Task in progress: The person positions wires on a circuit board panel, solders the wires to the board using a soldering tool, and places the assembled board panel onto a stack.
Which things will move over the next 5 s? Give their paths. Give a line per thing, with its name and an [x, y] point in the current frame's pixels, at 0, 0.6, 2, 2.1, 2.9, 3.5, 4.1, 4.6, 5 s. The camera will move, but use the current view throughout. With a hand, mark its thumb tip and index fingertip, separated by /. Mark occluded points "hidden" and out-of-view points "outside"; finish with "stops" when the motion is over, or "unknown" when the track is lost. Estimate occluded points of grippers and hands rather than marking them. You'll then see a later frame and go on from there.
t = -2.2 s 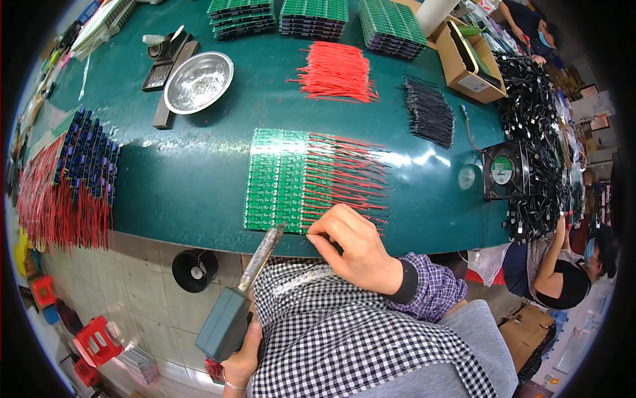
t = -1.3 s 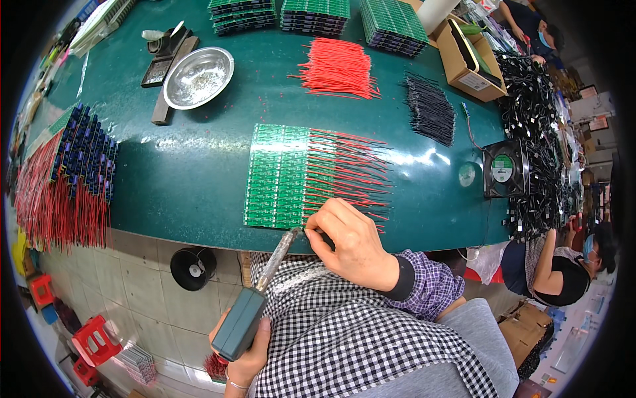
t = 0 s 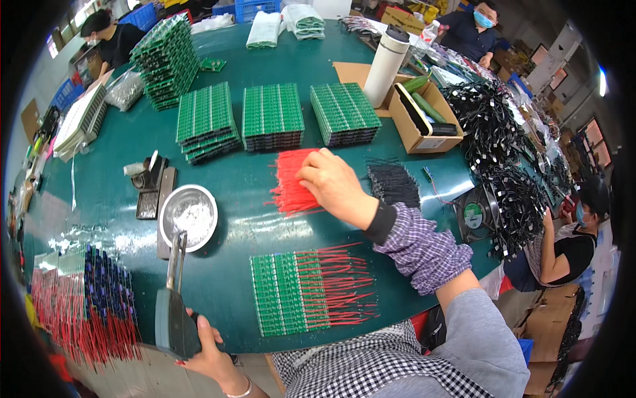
dark green soldering gun: [173, 308] [166, 306] [205, 318] [204, 317] [214, 323] [243, 328] [247, 327] [243, 335] [241, 332]
small bunch of red wires: [297, 180] [286, 174] hidden hidden [284, 255] [279, 263] stops
left hand: [199, 317]/[181, 310] [200, 319]/[186, 316] [228, 328]/[206, 319] [229, 328]/[206, 319] [242, 341]/[216, 321] [258, 341]/[244, 335] [260, 341]/[248, 335] [257, 349]/[244, 343] [257, 344]/[243, 338]
right hand: [304, 184]/[307, 182] [295, 181]/[294, 180] [293, 242]/[295, 237] [293, 242]/[295, 236] [300, 257]/[290, 253] [296, 268]/[286, 258] stops

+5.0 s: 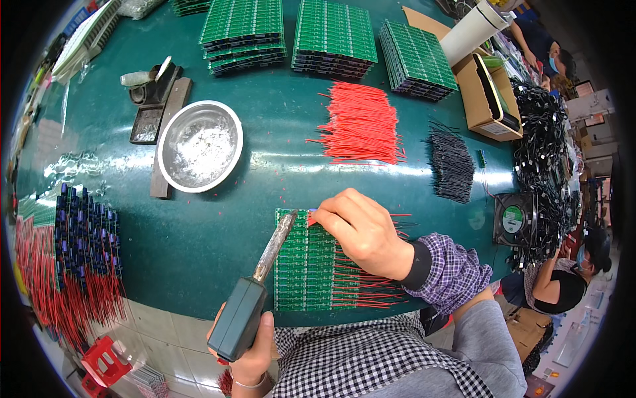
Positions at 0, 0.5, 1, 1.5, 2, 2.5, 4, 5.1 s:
dark green soldering gun: [247, 298] [252, 298] [257, 297] [249, 303] [251, 305] [257, 303] [253, 309] [158, 271]
small bunch of red wires: [311, 219] [311, 226] [310, 228] [310, 227] [312, 235] [311, 234] [310, 241] [309, 240]
left hand: [266, 314]/[250, 306] [267, 315]/[252, 306] [268, 315]/[255, 307] [265, 319]/[250, 311] [266, 321]/[250, 312] [268, 322]/[255, 314] [266, 327]/[252, 318] [190, 288]/[162, 273]
right hand: [326, 228]/[323, 216] [327, 234]/[321, 222] [326, 236]/[322, 224] [325, 236]/[321, 224] [329, 244]/[322, 229] [328, 242]/[320, 228] [329, 250]/[320, 236] [325, 249]/[319, 236]

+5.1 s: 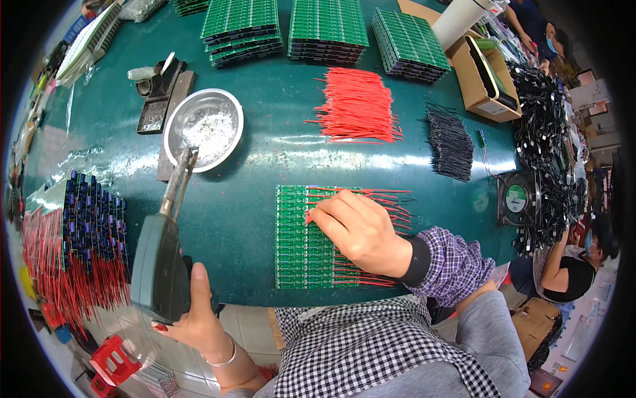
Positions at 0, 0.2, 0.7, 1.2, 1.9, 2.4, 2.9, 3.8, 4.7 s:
dark green soldering gun: [162, 249] [194, 304] [254, 295] [259, 294] [249, 301] [259, 299] [251, 305] stops
small bunch of red wires: [309, 217] [311, 218] [310, 224] [310, 224] [312, 232] [310, 232] stops
left hand: [192, 265]/[165, 252] [226, 312]/[198, 296] [271, 313]/[254, 303] [273, 313]/[262, 305] [269, 317]/[249, 305] [276, 320]/[252, 303] [269, 321]/[251, 309] [271, 324]/[255, 314] [269, 326]/[256, 316]
right hand: [326, 226]/[319, 213] [327, 227]/[323, 214] [327, 232]/[322, 221] [326, 233]/[319, 218] [328, 240]/[322, 226] [328, 242]/[319, 225] [326, 240]/[318, 226] [330, 248]/[320, 234] [326, 244]/[321, 234]

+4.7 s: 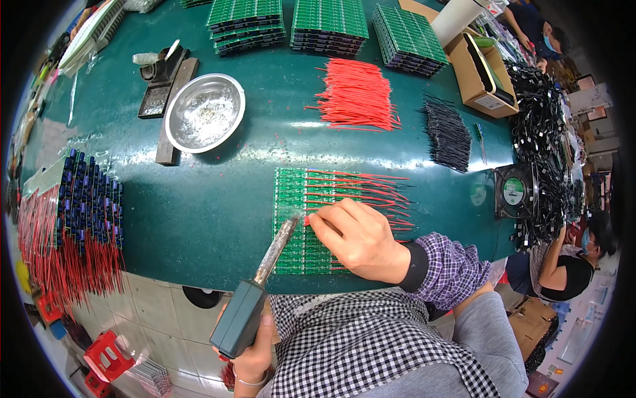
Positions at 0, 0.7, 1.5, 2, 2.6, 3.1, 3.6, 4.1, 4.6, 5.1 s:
dark green soldering gun: [248, 298] [249, 301] [250, 305] [249, 306] [255, 307] [250, 312] [159, 334] [209, 290] [249, 312] [251, 313]
small bunch of red wires: [307, 221] [309, 229] [307, 228] [307, 230] [306, 235] [307, 235] [309, 235] [307, 243] stops
left hand: [265, 316]/[251, 306] [266, 317]/[249, 306] [267, 320]/[252, 310] [266, 320]/[251, 309] [270, 323]/[257, 316] [266, 326]/[253, 318] [198, 295]/[171, 282] [235, 307]/[204, 287] [268, 327]/[249, 318] [267, 327]/[251, 318]
right hand: [324, 230]/[319, 218] [324, 238]/[321, 228] [324, 237]/[319, 225] [324, 238]/[320, 228] [325, 245]/[318, 232] [323, 243]/[319, 233] [327, 245]/[318, 232] [329, 254]/[318, 241] [325, 249]/[319, 240] [326, 250]/[320, 239]

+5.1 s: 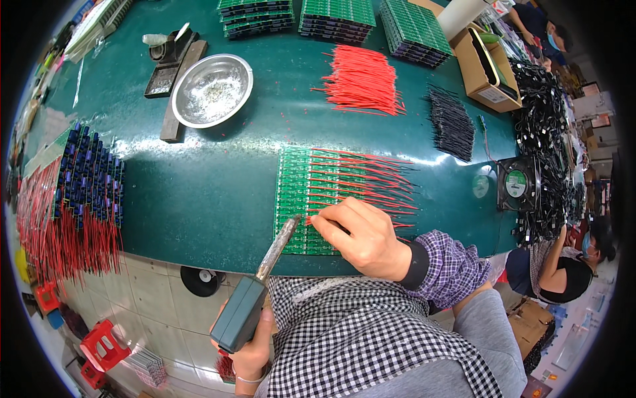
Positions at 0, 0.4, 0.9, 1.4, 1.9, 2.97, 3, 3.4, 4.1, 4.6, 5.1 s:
dark green soldering gun: [248, 296] [250, 296] [246, 298] [244, 301] [244, 301] [246, 299] [246, 299] [243, 301] [243, 302] [248, 302] [242, 308]
left hand: [265, 311]/[248, 301] [266, 312]/[250, 302] [263, 314]/[243, 299] [263, 317]/[243, 302] [263, 316]/[244, 307] [263, 316]/[244, 303] [264, 315]/[244, 304] [261, 316]/[244, 306] [261, 316]/[244, 309] [265, 317]/[250, 311] [260, 321]/[245, 314]

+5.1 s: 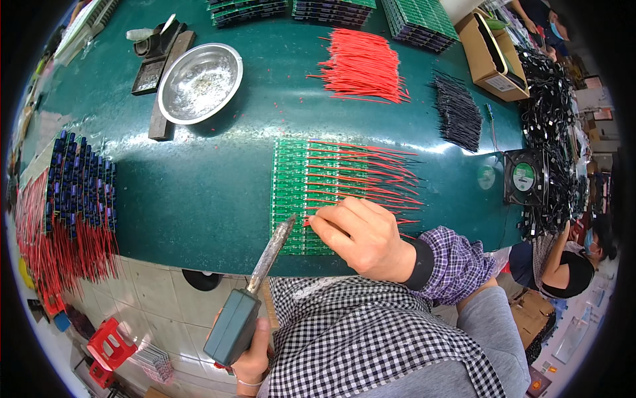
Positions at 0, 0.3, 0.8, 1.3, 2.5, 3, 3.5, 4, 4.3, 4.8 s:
small bunch of red wires: [307, 222] [307, 221] [307, 229] hidden [307, 235] [306, 235] [306, 234] [306, 242] stops

